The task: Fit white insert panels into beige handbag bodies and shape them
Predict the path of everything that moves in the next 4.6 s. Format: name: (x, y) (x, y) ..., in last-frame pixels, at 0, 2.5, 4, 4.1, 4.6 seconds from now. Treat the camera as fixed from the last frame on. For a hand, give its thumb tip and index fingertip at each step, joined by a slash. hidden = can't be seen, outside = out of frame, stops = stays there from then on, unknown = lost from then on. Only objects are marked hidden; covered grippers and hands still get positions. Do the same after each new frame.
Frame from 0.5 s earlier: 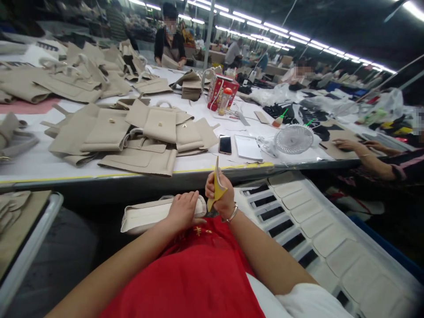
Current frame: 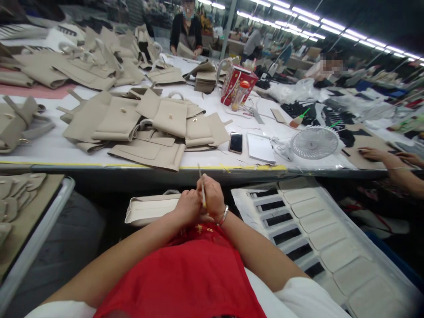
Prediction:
beige handbag with white insert: (162, 209) (172, 212) (172, 205) stops
yellow plastic scraper: (203, 193) (197, 186) (155, 182) stops
left hand: (211, 216)/(205, 199) (153, 198)/(148, 183) (123, 203)/(139, 206) (123, 203)/(139, 206) (129, 199)/(140, 197)
right hand: (206, 175)/(203, 188) (194, 171)/(194, 186) (128, 194)/(140, 194) stops

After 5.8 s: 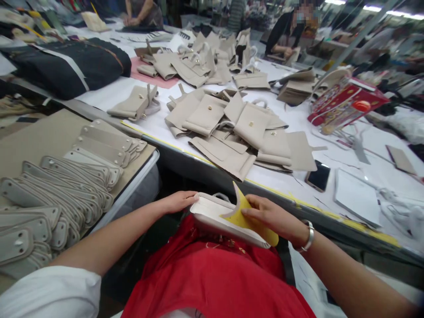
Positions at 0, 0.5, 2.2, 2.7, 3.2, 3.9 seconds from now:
beige handbag with white insert: (224, 223) (239, 220) (241, 215) (240, 218) (234, 221) (236, 223)
yellow plastic scraper: (250, 221) (216, 233) hidden hidden (275, 184) (297, 182)
left hand: (200, 199)/(204, 196) (191, 187)/(209, 191) (216, 197)/(219, 190) (218, 193)/(217, 191) (198, 194)/(202, 189) (208, 201)/(207, 189)
right hand: (241, 209)/(240, 210) (216, 232)/(215, 235) unknown

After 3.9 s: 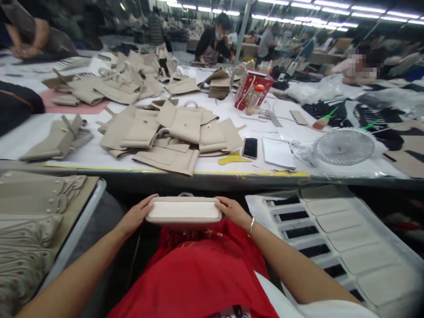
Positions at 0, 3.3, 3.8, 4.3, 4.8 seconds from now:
beige handbag with white insert: (184, 212) (187, 200) (192, 193) (195, 192) (196, 191)
left hand: (155, 204)/(157, 195) (157, 214)/(157, 206) (156, 207)/(151, 201) (157, 207)/(151, 199) (217, 223)/(216, 198)
right hand: (216, 204)/(212, 199) (224, 214)/(231, 221) (219, 202)/(224, 209) stops

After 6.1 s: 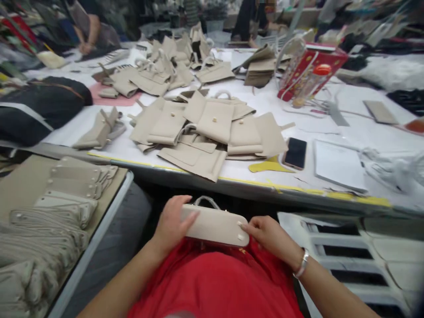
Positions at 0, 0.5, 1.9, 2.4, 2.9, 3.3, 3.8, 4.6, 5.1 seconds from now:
beige handbag with white insert: (208, 208) (197, 204) (189, 215) (190, 211) (187, 203) (197, 210) (197, 212) (197, 214) (198, 209)
beige studded base panel: (212, 226) (201, 222) (195, 222) (196, 221) (195, 221) (198, 222) stops
left hand: (195, 215)/(191, 201) (163, 210)/(162, 218) (163, 214)/(158, 220) (163, 214)/(158, 220) (162, 214)/(161, 207) (191, 238)/(196, 204) (191, 235)/(195, 208) (190, 240)/(200, 211) (190, 233)/(203, 218)
right hand: (240, 224)/(250, 237) (237, 221)/(248, 236) (165, 232)/(171, 204) (167, 227)/(172, 205) (184, 235)/(188, 201) (198, 238)/(204, 208) (198, 239)/(204, 209) (197, 241)/(205, 209) (200, 233)/(206, 207)

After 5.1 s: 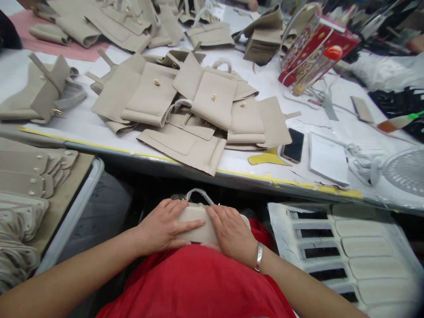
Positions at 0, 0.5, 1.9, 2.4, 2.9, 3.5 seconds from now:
beige handbag with white insert: (197, 212) (198, 210) (226, 217) (209, 221) (207, 218) (205, 220)
beige studded base panel: (199, 229) (199, 227) (230, 223) (201, 235) (203, 232) (200, 230)
right hand: (202, 241)/(206, 208) (202, 233)/(207, 208) (240, 234)/(239, 223) (254, 242)/(253, 230) (252, 232)/(255, 245) (247, 233)/(249, 219)

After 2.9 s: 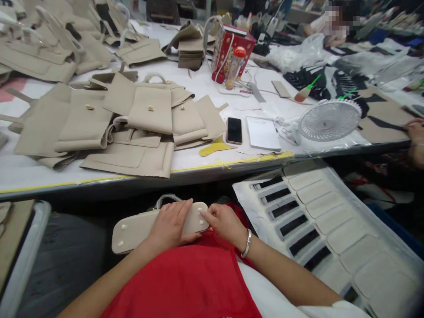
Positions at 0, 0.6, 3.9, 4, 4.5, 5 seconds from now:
beige handbag with white insert: (162, 214) (162, 216) outside outside outside hidden
beige studded base panel: (160, 227) (159, 226) outside outside outside hidden
left hand: (197, 232)/(193, 202) (151, 222)/(155, 208) outside outside outside/(94, 301) unknown
right hand: (203, 210)/(209, 220) (200, 213)/(203, 201) unknown

